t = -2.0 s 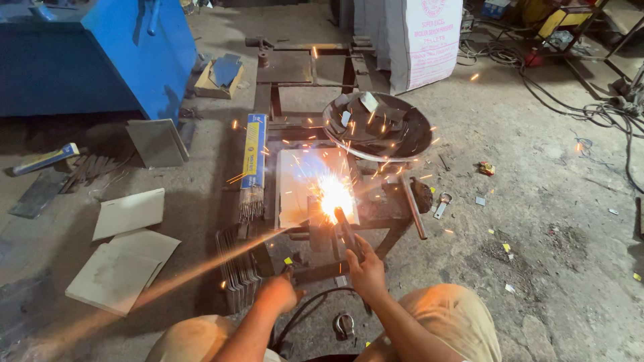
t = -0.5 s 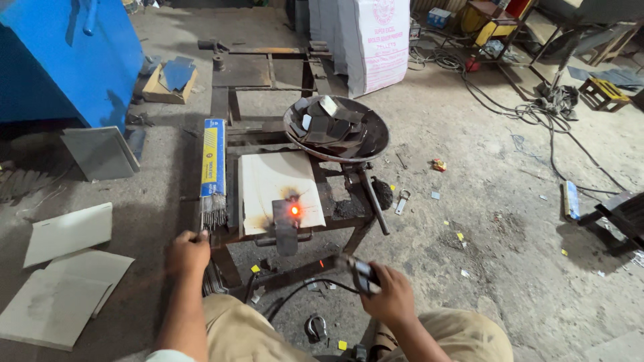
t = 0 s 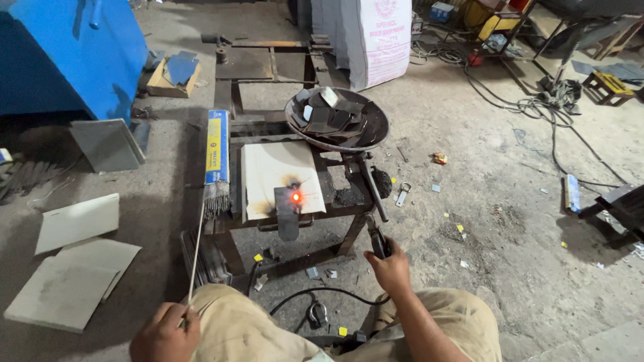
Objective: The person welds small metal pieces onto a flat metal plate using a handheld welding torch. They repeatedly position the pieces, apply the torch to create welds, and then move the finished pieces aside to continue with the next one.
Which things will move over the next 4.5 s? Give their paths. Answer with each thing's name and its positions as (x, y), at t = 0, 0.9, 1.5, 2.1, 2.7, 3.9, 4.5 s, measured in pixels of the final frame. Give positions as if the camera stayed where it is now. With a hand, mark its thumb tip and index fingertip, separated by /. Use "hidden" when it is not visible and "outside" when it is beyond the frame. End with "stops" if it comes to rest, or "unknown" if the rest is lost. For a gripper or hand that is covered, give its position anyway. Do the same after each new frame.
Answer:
black welding electrode holder: (378, 241) (355, 246) (351, 251) (340, 260) (351, 251) (320, 260) (321, 260)
thin welding rod: (195, 261) (295, 254) (310, 258) (296, 214) (322, 212) (301, 214) (302, 213)
left hand: (190, 310)/(184, 311) (279, 278)/(277, 271) (291, 276)/(292, 271) (243, 212)/(243, 208) (321, 247)/(296, 223) (339, 268)/(330, 239) (344, 264)/(337, 244)
right hand: (365, 251)/(385, 237) (350, 262)/(355, 247) (348, 267)/(350, 253) (339, 269)/(333, 260) (331, 279)/(356, 227) (318, 289)/(324, 239) (318, 287)/(324, 236)

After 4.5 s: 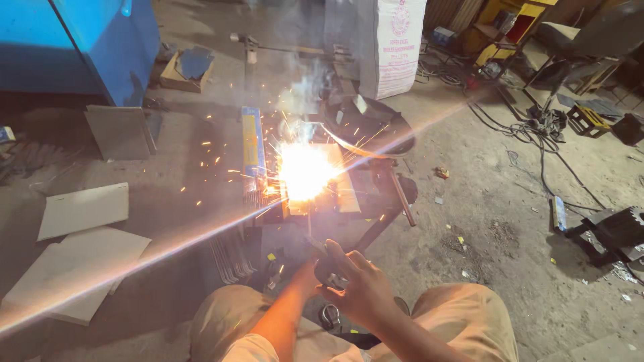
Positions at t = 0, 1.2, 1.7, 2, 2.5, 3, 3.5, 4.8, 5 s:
left hand: (341, 270)/(335, 249) (333, 252)/(340, 249) (336, 252)/(342, 245) (341, 263)/(341, 247) (336, 278)/(334, 256) (336, 284)/(336, 264) (340, 281)/(336, 259) (337, 282)/(329, 256) (337, 282)/(329, 255)
right hand: (321, 290)/(330, 239) (319, 290)/(327, 237) (319, 286)/(329, 232) (319, 286)/(328, 233) (323, 305)/(324, 246) (320, 302)/(325, 250) stops

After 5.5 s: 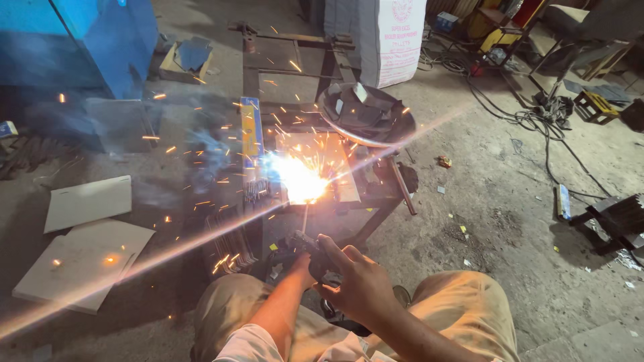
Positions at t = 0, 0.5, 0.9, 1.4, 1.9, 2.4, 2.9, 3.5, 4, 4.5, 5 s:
black welding electrode holder: (319, 257) (430, 207) (399, 230) (394, 224) (393, 215) (403, 213) (400, 209) (373, 190) (378, 188) (425, 226) (382, 190)
thin welding rod: (305, 214) (347, 181) (369, 163) (361, 161) (349, 170) (363, 174) (345, 179) (326, 170) (332, 169) (381, 183) (328, 172)
scorched white metal plate with welded strip: (318, 169) (318, 169) (318, 169) (315, 169) (312, 169) (315, 188) (320, 185) (319, 183) (321, 180) (346, 170) (320, 183)
left hand: (336, 273)/(329, 244) (324, 269)/(310, 237) (288, 229)/(305, 232) (276, 232)/(289, 234) (277, 229)/(294, 237) (240, 235)/(259, 251) (233, 211)/(243, 228) (230, 220)/(232, 230) (238, 220)/(229, 219) (253, 207)/(251, 216) (236, 228)/(234, 240)
right hand: (316, 288)/(322, 235) (435, 203)/(430, 200) (412, 220)/(393, 228) (402, 219)/(382, 226) (398, 217)/(387, 222) (404, 221)/(405, 212) (392, 227)/(407, 208) (369, 212)/(383, 188) (373, 210)/(382, 190) (408, 241)/(433, 220) (377, 212)/(392, 190)

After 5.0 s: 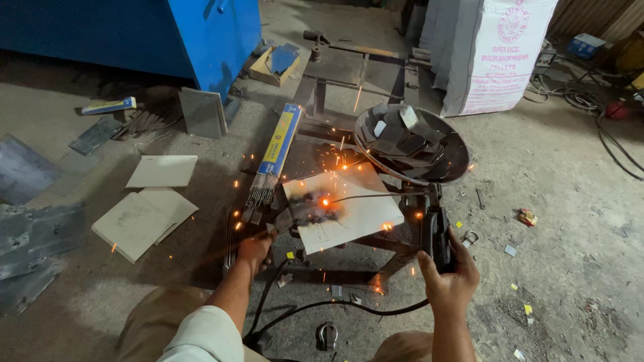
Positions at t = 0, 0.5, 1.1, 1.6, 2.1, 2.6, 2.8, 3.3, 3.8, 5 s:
black welding electrode holder: (436, 231) (435, 234) (435, 232) (433, 232) (432, 231) (458, 238) (459, 271) outside outside outside
thin welding rod: (379, 195) (384, 197) (385, 197) (380, 197) (380, 197) (429, 189) (425, 203) hidden hidden outside
scorched white metal plate with welded strip: (342, 207) (342, 206) (342, 206) (341, 206) (342, 207) (341, 207) (341, 208) (341, 210) (363, 177) outside
left hand: (281, 227)/(277, 238) (277, 226)/(274, 229) (277, 229)/(275, 232) (276, 226)/(274, 230) (276, 225)/(276, 229) (280, 227)/(279, 229) (280, 231)/(279, 229) (290, 210)/(294, 227) (344, 170)/(344, 183) (426, 277)/(416, 283)
right hand: (423, 254)/(450, 234) (419, 253)/(445, 229) (418, 255)/(439, 232) (415, 254)/(441, 230) (416, 255)/(441, 231) (450, 254)/(471, 236) (478, 270)/(456, 269) outside outside outside

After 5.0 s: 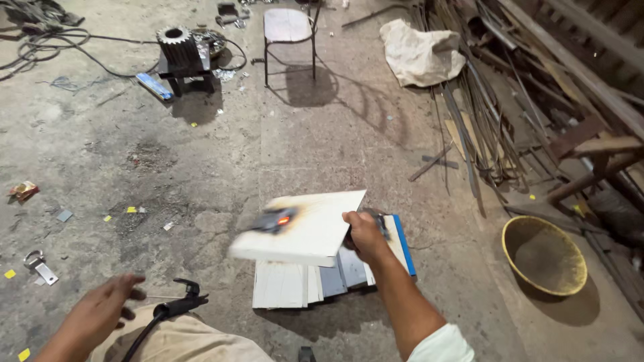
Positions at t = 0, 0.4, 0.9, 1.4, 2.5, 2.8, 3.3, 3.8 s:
scorched white metal plate with welded strip: (300, 226) (372, 207) (370, 237) (370, 237) hidden hidden hidden hidden
left hand: (132, 273)/(144, 280) (78, 318)/(91, 329) (83, 326)/(88, 324) outside outside outside outside outside
right hand: (343, 212)/(339, 223) (376, 205)/(368, 218) (362, 287)/(359, 292) (266, 198)/(261, 197) (151, 280)/(146, 284) (177, 289)/(170, 290) (191, 278)/(184, 278) (208, 269)/(200, 270)

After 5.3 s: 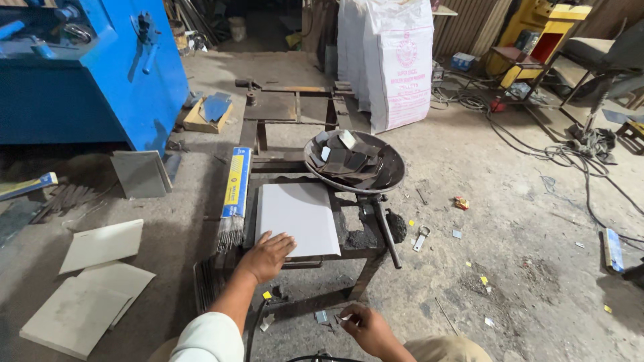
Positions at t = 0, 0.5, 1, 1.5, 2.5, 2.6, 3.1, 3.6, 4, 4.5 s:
rusty flat metal strip: hidden hidden hidden hidden (381, 189) (387, 193) (369, 289) (310, 266) (308, 261) (308, 261)
left hand: (290, 255)/(302, 239) (288, 262)/(300, 246) (289, 268)/(302, 254) (310, 302)/(306, 283) (325, 303)/(322, 295) (325, 298)/(323, 291) (355, 311)/(358, 302) (309, 273)/(309, 267) (306, 266)/(299, 262) (306, 271)/(298, 268)
right hand: (341, 322)/(341, 316) (340, 336)/(341, 328) (343, 348)/(343, 340) (377, 256)/(375, 252) (386, 186)/(384, 176) (395, 187)/(396, 176) (391, 262)/(395, 249) (449, 347)/(443, 318) (428, 330)/(432, 310) (365, 285)/(360, 279)

